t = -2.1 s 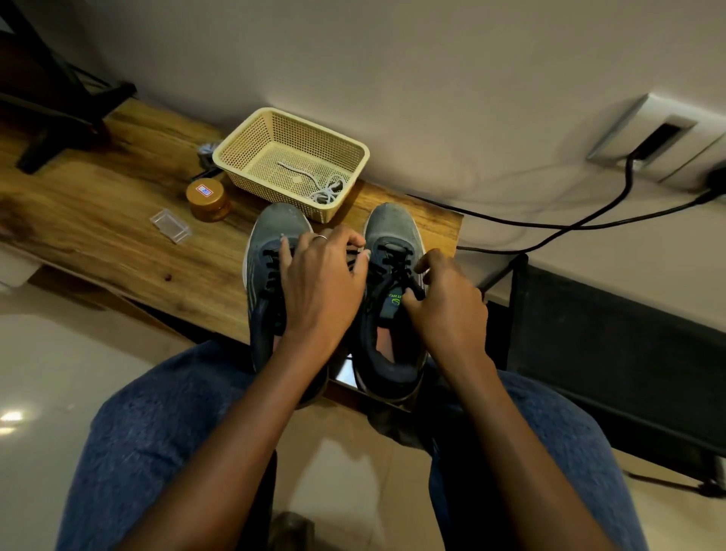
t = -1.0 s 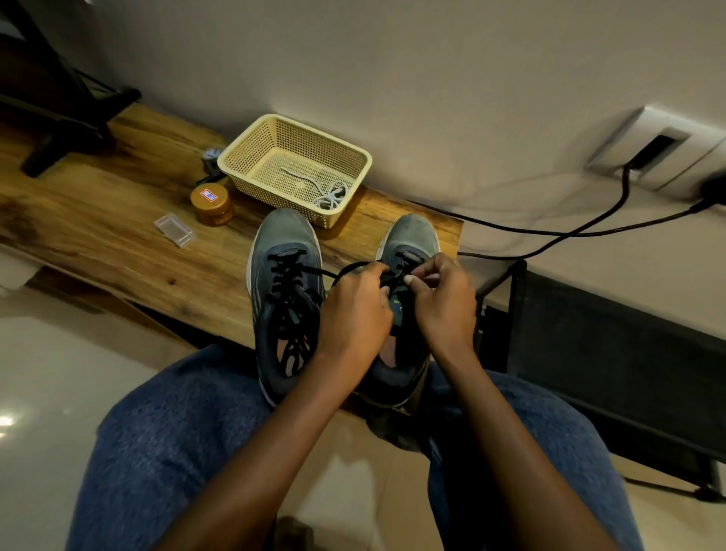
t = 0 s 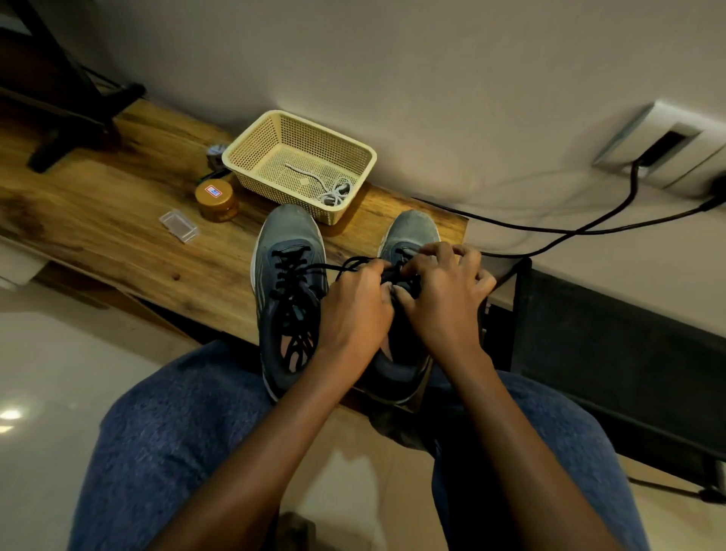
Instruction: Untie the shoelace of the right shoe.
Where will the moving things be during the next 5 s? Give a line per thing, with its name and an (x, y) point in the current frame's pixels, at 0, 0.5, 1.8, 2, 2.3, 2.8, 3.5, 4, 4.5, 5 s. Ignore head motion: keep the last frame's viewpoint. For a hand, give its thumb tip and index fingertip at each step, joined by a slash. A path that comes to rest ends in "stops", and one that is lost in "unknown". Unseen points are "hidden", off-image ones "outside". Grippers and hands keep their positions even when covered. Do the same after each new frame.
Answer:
right hand: (394, 284)/(407, 266) (396, 277)/(398, 250) (397, 281)/(411, 259) (402, 278)/(409, 270) (429, 257)/(437, 247) (415, 267)/(418, 262) (422, 261)/(428, 257) (418, 259)/(422, 255) stops

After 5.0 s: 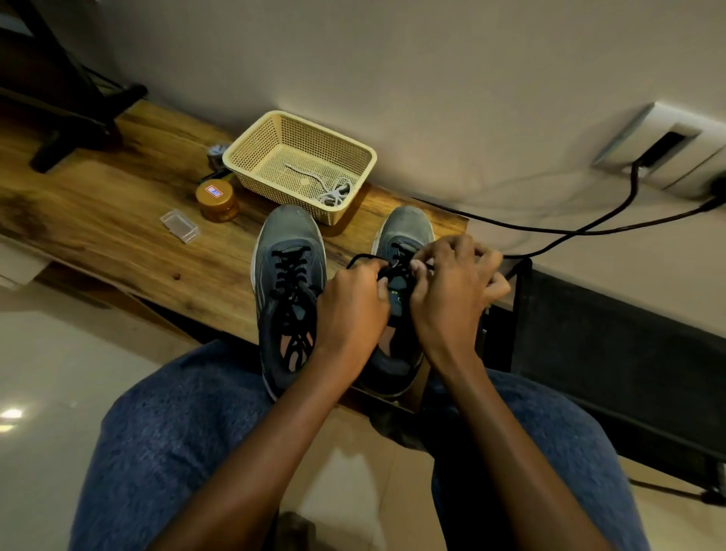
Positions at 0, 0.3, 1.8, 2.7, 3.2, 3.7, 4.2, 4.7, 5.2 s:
black shoelace: (398, 265) (391, 263) (388, 263) (388, 265) (418, 273) (411, 272) (412, 275) stops
left hand: (386, 270)/(386, 249) (386, 272)/(384, 251) (380, 271)/(378, 250) (381, 270)/(379, 254) (399, 271)/(393, 241) (401, 272)/(398, 258) (409, 271)/(400, 251) (390, 260)/(388, 258) (399, 269)/(392, 261)
right hand: (417, 258)/(418, 254) (395, 270)/(399, 265) (392, 270)/(395, 268) (397, 271)/(401, 269) (455, 247)/(453, 245) (416, 275)/(421, 281) (398, 288)/(416, 290) (419, 291)/(428, 299) (408, 283)/(416, 284)

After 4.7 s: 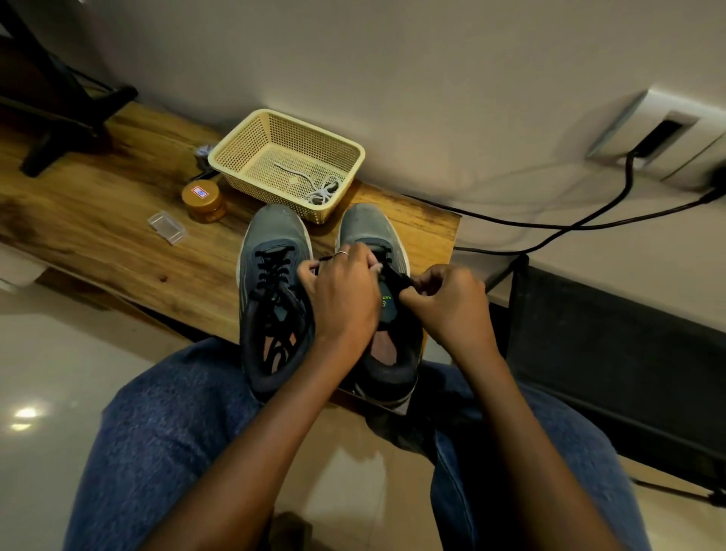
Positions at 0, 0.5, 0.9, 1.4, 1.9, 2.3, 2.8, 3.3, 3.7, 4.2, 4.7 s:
black shoelace: (389, 270) (391, 276) (389, 269) (395, 274) (395, 275) (400, 275) (400, 277) (397, 277) (401, 276) (403, 280) (394, 273)
left hand: (374, 259)/(373, 257) (384, 268)/(377, 260) (369, 254)/(368, 249) (391, 270)/(390, 263) (396, 271)/(394, 254) (394, 273)/(388, 271) (398, 277)/(397, 261) (384, 266)/(376, 259) (395, 276)/(389, 270) (405, 284)/(404, 266) (379, 263)/(376, 261)
right hand: (404, 291)/(412, 298) (392, 282)/(402, 284) (405, 284)/(414, 291) (404, 286)/(415, 290) (404, 288)/(417, 290) (402, 291)/(417, 294) (398, 282)/(414, 287) (409, 290)/(418, 293) stops

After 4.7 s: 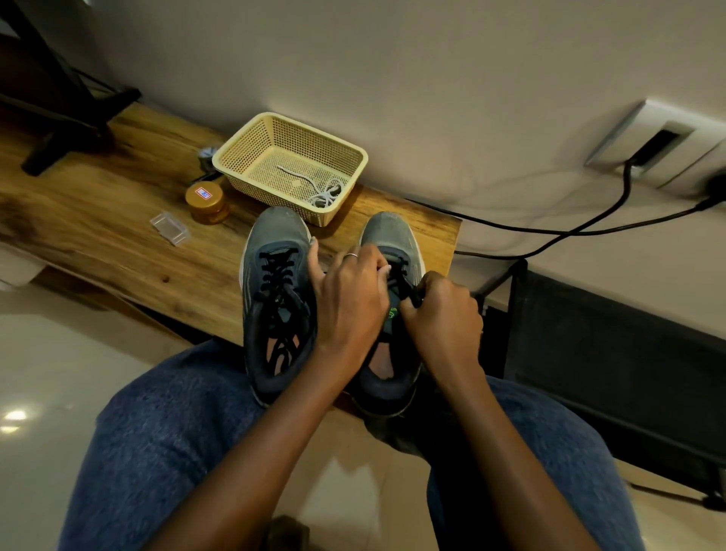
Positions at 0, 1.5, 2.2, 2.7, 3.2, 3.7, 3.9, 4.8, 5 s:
left hand: (383, 266)/(380, 264) (386, 270)/(383, 268) (383, 266)/(376, 265) (395, 274)/(385, 272) (405, 285)/(394, 280) (406, 283)/(396, 276) (394, 274)/(388, 274) (404, 281)/(397, 275) (398, 279)/(392, 280)

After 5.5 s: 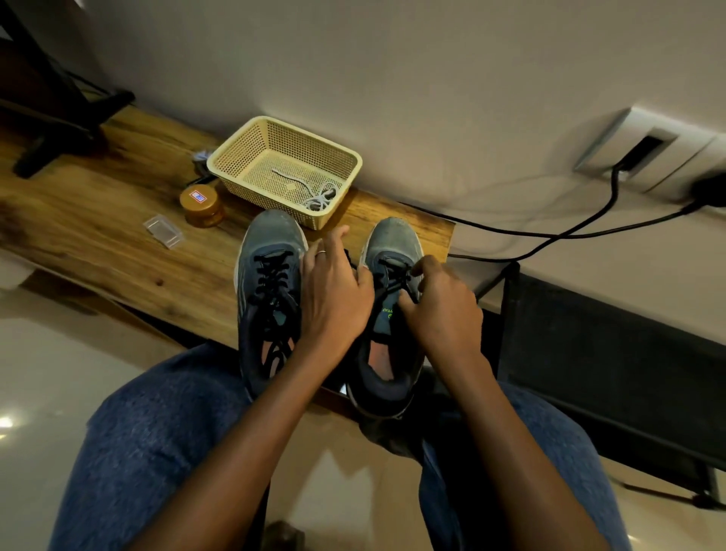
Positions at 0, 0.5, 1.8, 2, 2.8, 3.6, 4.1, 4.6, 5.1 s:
black shoelace: (392, 276) (380, 273) (375, 275) (386, 273) (384, 274) (379, 276) (377, 277) stops
left hand: (362, 260)/(345, 225) (382, 294)/(359, 257) (370, 292)/(355, 255) (371, 292)/(358, 257) (366, 297)/(357, 259) (375, 296)/(358, 256) (361, 299)/(356, 296) (373, 296)/(360, 296) (367, 299)/(358, 300)
right hand: (401, 285)/(415, 268) (388, 282)/(393, 276) (389, 266)/(394, 266) (416, 253)/(419, 255) (399, 270)/(403, 259) (383, 282)/(390, 260) (409, 266)/(408, 259) (385, 278)/(393, 276) (397, 280)/(400, 264)

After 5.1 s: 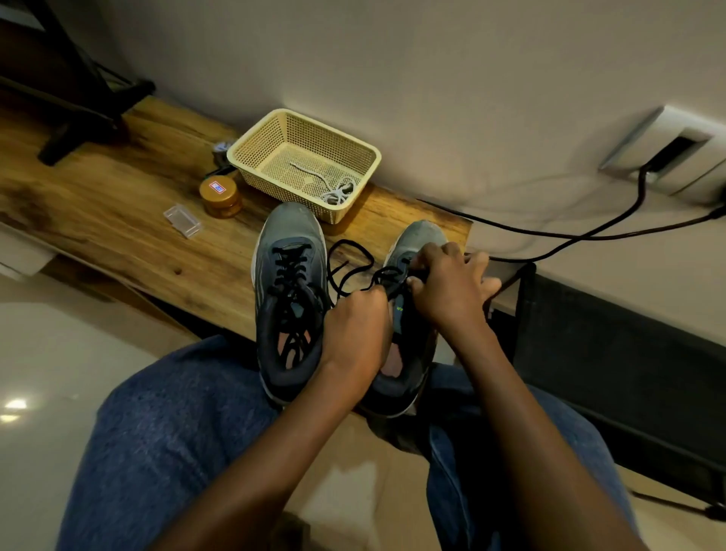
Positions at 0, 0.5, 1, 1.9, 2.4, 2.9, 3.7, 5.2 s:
right hand: (416, 275)/(418, 260) (413, 277)/(420, 277) (402, 283)/(408, 280) (428, 264)/(440, 265) (441, 266)/(450, 258) (401, 280)/(413, 284) (408, 271)/(414, 279) (426, 267)/(427, 273)

